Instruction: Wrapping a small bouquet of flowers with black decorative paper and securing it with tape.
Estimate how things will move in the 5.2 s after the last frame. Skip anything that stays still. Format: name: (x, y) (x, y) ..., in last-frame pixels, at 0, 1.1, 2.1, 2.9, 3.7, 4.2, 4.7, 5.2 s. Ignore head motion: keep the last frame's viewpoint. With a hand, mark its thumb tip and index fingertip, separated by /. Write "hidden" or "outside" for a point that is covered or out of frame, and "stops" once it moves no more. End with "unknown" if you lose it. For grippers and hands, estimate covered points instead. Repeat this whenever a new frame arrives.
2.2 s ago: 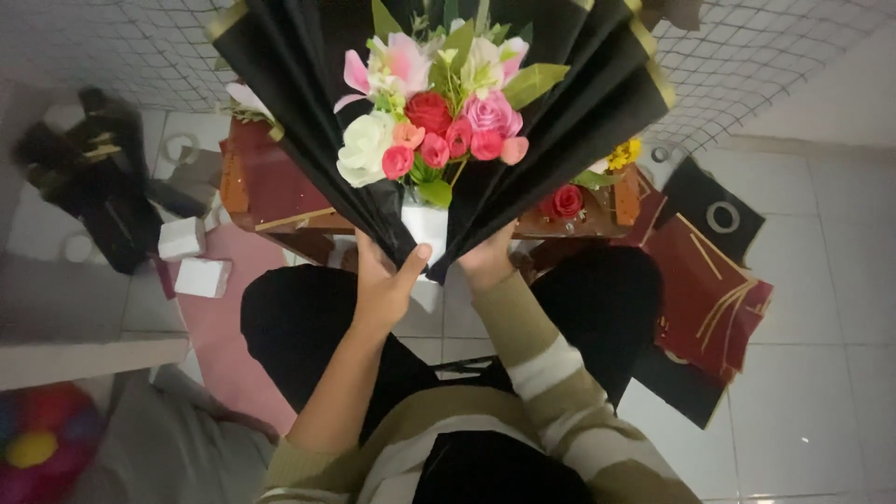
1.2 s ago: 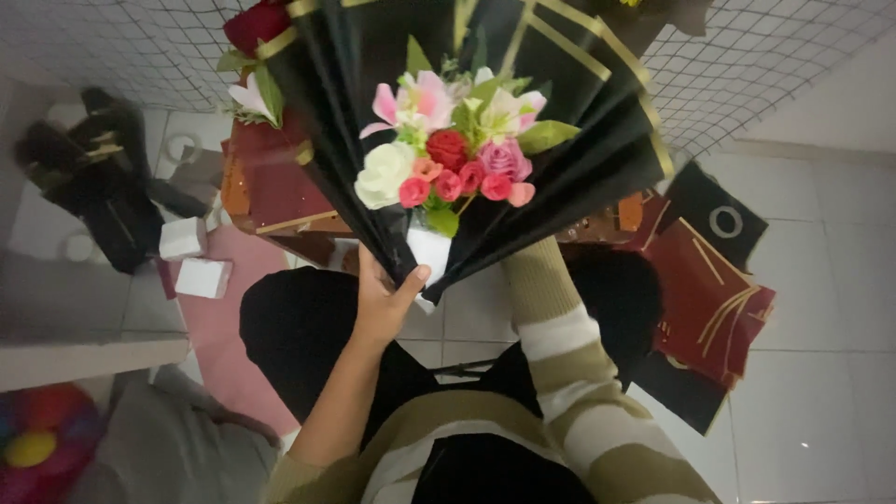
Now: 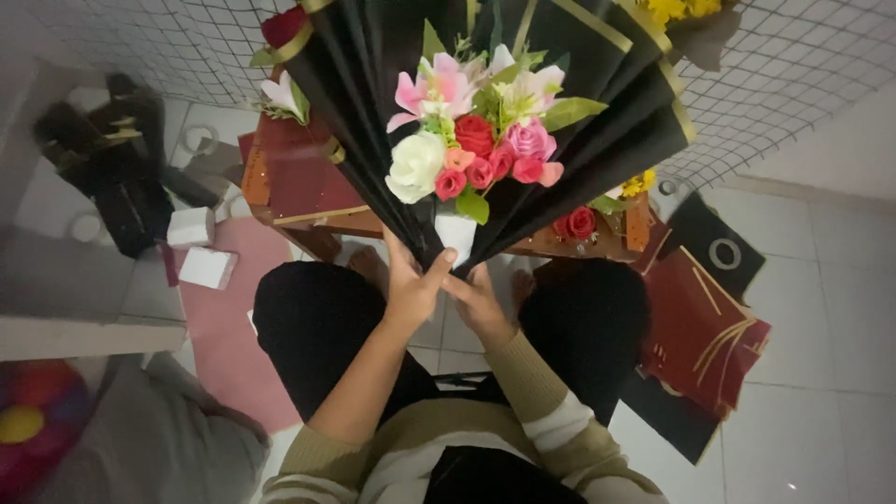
flower bouquet in black gold-edged paper: (470, 140) (441, 143) (430, 123) (430, 124) (434, 124) (451, 126) (470, 114) (470, 114)
roll of clear tape: hidden (569, 173) (569, 173) (569, 173) (569, 173) (569, 173) (560, 179) (552, 184)
left hand: (455, 254)/(386, 203) (351, 182)/(326, 151) (416, 239)/(398, 210) (408, 230)/(395, 209) (378, 242)/(362, 220) (449, 201)/(452, 172) (525, 178)/(546, 168) (532, 161)/(535, 193)
right hand: (445, 281)/(450, 237) (445, 276)/(445, 239) (426, 256)/(448, 208) (418, 229)/(439, 218) (431, 224)/(469, 213) (604, 173)/(600, 168) (538, 192)/(551, 186) (574, 160)/(563, 176)

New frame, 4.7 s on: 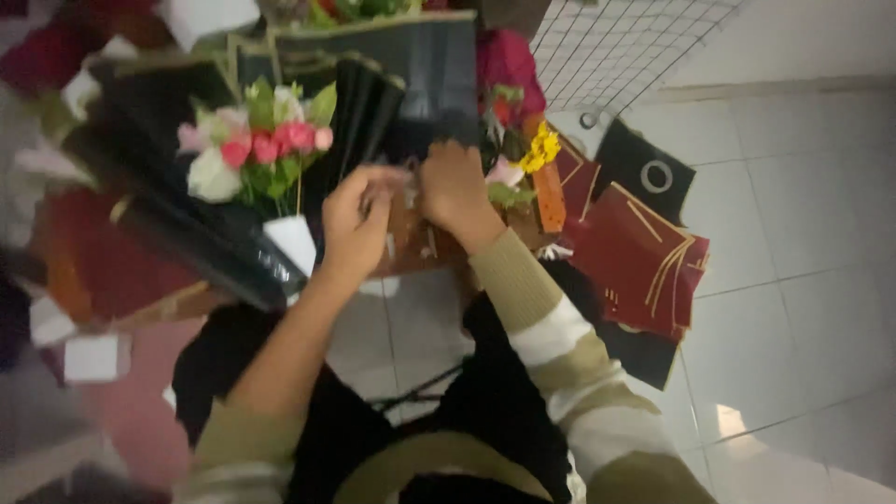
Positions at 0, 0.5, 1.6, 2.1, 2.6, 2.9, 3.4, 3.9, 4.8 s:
roll of clear tape: (415, 189) (408, 198) (393, 192) (377, 199) (340, 183) (375, 180) (352, 178) (328, 165) (360, 191)
left hand: (387, 193)/(404, 178) (376, 180)/(394, 211) (374, 181)/(378, 215) (347, 184)/(350, 210) (277, 181)/(298, 196) (324, 169)/(350, 186) (300, 159)/(317, 177) (262, 137)/(285, 174) (373, 179)/(367, 200)
right hand: (423, 193)/(436, 181) (421, 167)/(418, 186) (392, 194)/(419, 195) (380, 174)/(380, 197) (389, 155)/(378, 180) (363, 165)/(393, 186) (390, 150)/(386, 177) (382, 180)/(353, 165) (365, 190)/(374, 199)

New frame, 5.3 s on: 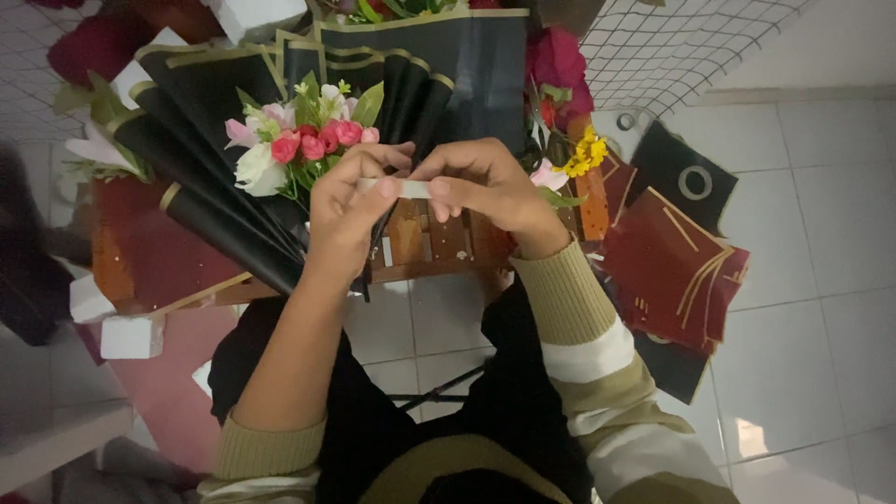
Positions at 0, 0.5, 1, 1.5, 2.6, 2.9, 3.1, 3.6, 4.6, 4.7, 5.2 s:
roll of clear tape: (399, 189) (401, 185) (390, 183) (426, 189) (425, 186) (446, 194) (442, 188) (393, 140) (422, 144) (426, 146) (430, 157)
left hand: (393, 177)/(379, 204) (337, 170)/(362, 187) (318, 155)/(353, 180) (407, 184)/(409, 203) (397, 185)/(403, 199) (444, 210)/(448, 201) (423, 198)/(441, 216) (412, 178)/(418, 152) (449, 188)/(456, 161) (450, 187)/(458, 163) (461, 198)/(460, 180)
right hand: (434, 184)/(419, 194) (458, 184)/(426, 190) (444, 191)/(419, 196) (422, 177)/(427, 201) (447, 178)/(439, 187) (450, 186)/(451, 203) (436, 171)/(440, 191) (424, 138)/(416, 133) (457, 160)/(458, 154) (459, 164)/(459, 143) (466, 163)/(467, 165)

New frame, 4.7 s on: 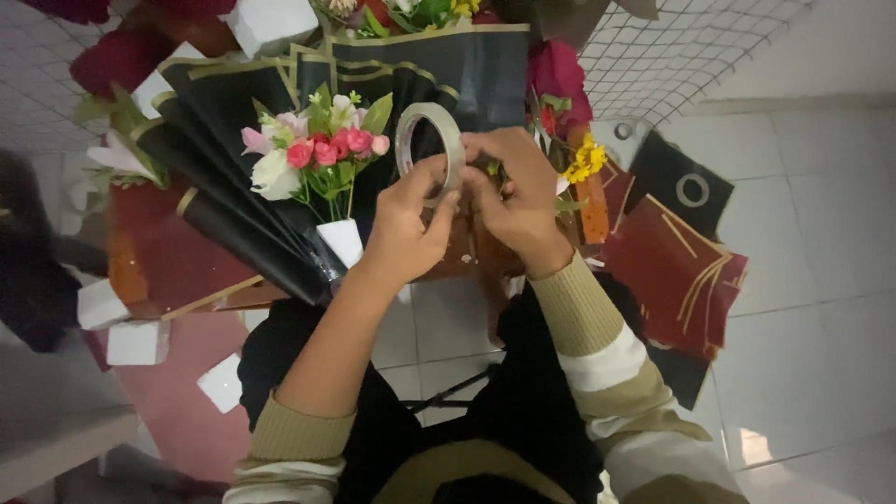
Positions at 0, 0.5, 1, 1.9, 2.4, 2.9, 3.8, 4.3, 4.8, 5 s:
roll of clear tape: (430, 148) (434, 159) (440, 157) (438, 160) (437, 169) (454, 222) (460, 219) (449, 214) stops
black-handled scissors: hidden hidden hidden hidden hidden hidden (558, 134) (595, 177) (539, 199) (537, 197)
left hand: (453, 188)/(461, 165) (463, 199)/(462, 182) (465, 192)/(473, 169) (465, 192)/(473, 168) (464, 184)/(458, 158) (459, 196)/(468, 188) (463, 211)/(467, 177) stops
right hand: (462, 166)/(462, 145) (469, 165)/(470, 166) (476, 162)/(476, 156) (475, 155)/(477, 159) (483, 158)/(477, 168) (508, 145)/(501, 125) (556, 153)/(569, 115) (619, 202)/(604, 165) (577, 225)/(560, 183) (574, 227)/(562, 185)

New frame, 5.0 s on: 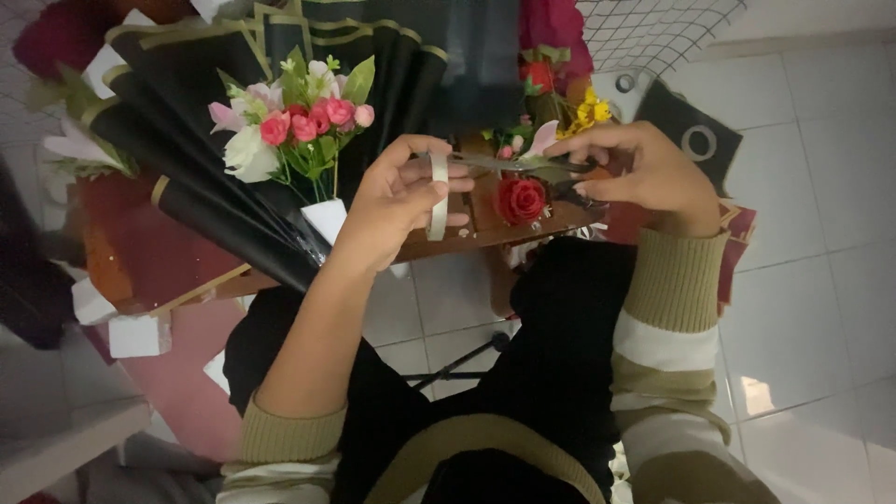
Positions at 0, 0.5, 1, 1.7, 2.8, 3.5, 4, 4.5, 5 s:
roll of clear tape: (438, 196) (440, 201) (441, 201) (444, 203) (443, 221) (430, 226) (435, 198) (439, 165) (433, 165)
black-handled scissors: (532, 168) (524, 172) (548, 149) (555, 120) (554, 131) stops
left hand: (445, 185)/(448, 148) (448, 187)/(454, 150) (446, 190)/(444, 146) (447, 201)/(450, 149) (450, 189)/(431, 135) (442, 177)/(425, 129) (448, 177)/(432, 128) (441, 190)/(418, 102) (440, 188)/(410, 101)
right hand: (573, 198)/(558, 154) (564, 200)/(544, 162) (586, 175)/(569, 140) (555, 130)/(565, 134) (390, 261)/(393, 260) (382, 259)/(367, 244) (383, 263)/(338, 216) (472, 153)/(448, 116) (444, 168)/(447, 158)

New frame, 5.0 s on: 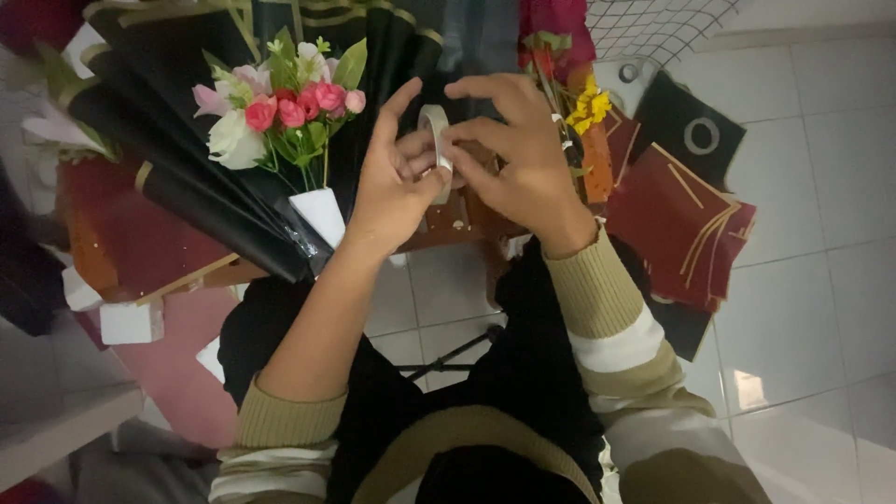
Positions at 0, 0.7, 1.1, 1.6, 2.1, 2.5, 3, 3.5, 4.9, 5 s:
roll of clear tape: (435, 153) (425, 145) (426, 145) (428, 148) (429, 151) (432, 158) (429, 160) (442, 196) (433, 184) (433, 182)
left hand: (442, 177)/(414, 86) (441, 178)/(421, 89) (436, 182)/(422, 87) (444, 184)/(427, 95) (445, 175)/(427, 97) (443, 177)/(426, 102) (442, 183)/(432, 112) (451, 166)/(462, 159) (432, 172)/(444, 140) (431, 172)/(442, 138)
right hand: (447, 155)/(450, 145) (453, 156)/(449, 141) (454, 157)/(449, 149) (460, 158)/(456, 153) (453, 153)/(448, 141) (452, 145)/(442, 124) (460, 143)/(452, 134) (475, 134)/(469, 131) (582, 154)/(583, 111) (603, 157)/(607, 102)

